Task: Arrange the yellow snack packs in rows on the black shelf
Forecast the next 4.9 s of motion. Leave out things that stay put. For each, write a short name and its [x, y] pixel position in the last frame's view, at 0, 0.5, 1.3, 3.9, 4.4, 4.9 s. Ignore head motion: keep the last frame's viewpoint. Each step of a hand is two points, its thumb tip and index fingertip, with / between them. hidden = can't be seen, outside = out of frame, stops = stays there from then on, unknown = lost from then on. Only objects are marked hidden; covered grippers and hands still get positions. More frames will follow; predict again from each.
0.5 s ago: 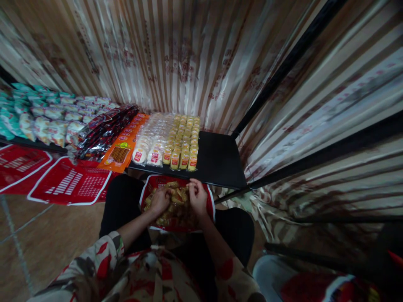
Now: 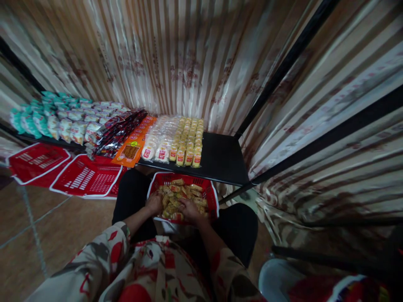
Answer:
yellow snack pack: hidden hidden [193, 186] [208, 126] stops
left hand: [163, 203]/[164, 200] [165, 203]/[167, 201] [184, 187]/[188, 180] unknown
right hand: [181, 207]/[177, 202] [178, 205]/[177, 203] [200, 190]/[200, 188] [211, 133]/[209, 133] [215, 137]/[212, 134] [217, 162]/[214, 156]

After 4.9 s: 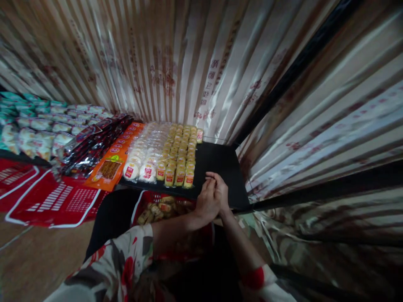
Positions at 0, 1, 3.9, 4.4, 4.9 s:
right hand: [210, 185]/[207, 176] [171, 226]/[167, 218] [203, 147]/[200, 141] unknown

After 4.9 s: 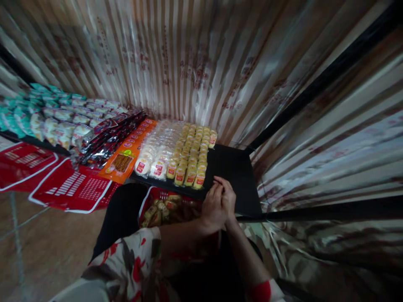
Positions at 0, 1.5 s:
right hand: [218, 189]/[215, 179] [184, 224]/[182, 217]

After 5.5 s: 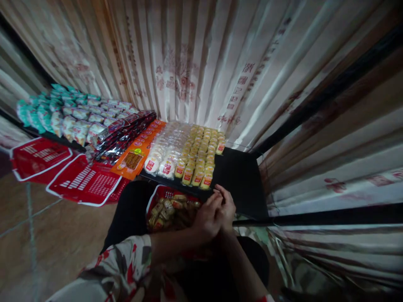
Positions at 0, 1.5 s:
left hand: [221, 210]/[223, 197] [159, 212]/[160, 215]
right hand: [217, 197]/[215, 187] [174, 212]/[170, 205]

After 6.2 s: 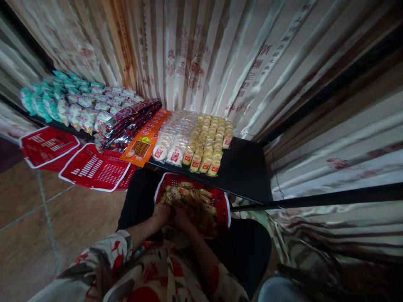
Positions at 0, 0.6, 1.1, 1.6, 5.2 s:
yellow snack pack: hidden [173, 207] [196, 204] [234, 188] [226, 145]
left hand: [170, 214]/[170, 212] [167, 209]/[169, 204] [187, 196]/[195, 195] [227, 188]/[235, 181] [176, 198]/[176, 195]
right hand: [169, 214]/[164, 213] [182, 204]/[178, 204] [200, 209]/[196, 201] [233, 192]/[230, 187] [186, 204]/[182, 196]

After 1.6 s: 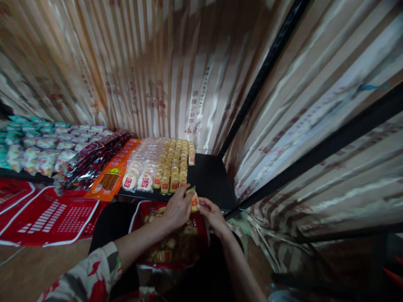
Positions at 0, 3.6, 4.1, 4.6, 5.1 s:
yellow snack pack: [193, 200] [191, 162] stops
left hand: [189, 202]/[196, 194] [151, 227]/[152, 224] [155, 230]/[155, 230] [153, 224]/[154, 220] [169, 211]/[172, 209]
right hand: [197, 205]/[195, 200] [163, 231]/[158, 223] [163, 238]/[159, 237] [165, 235]/[162, 222] [183, 223]/[181, 217]

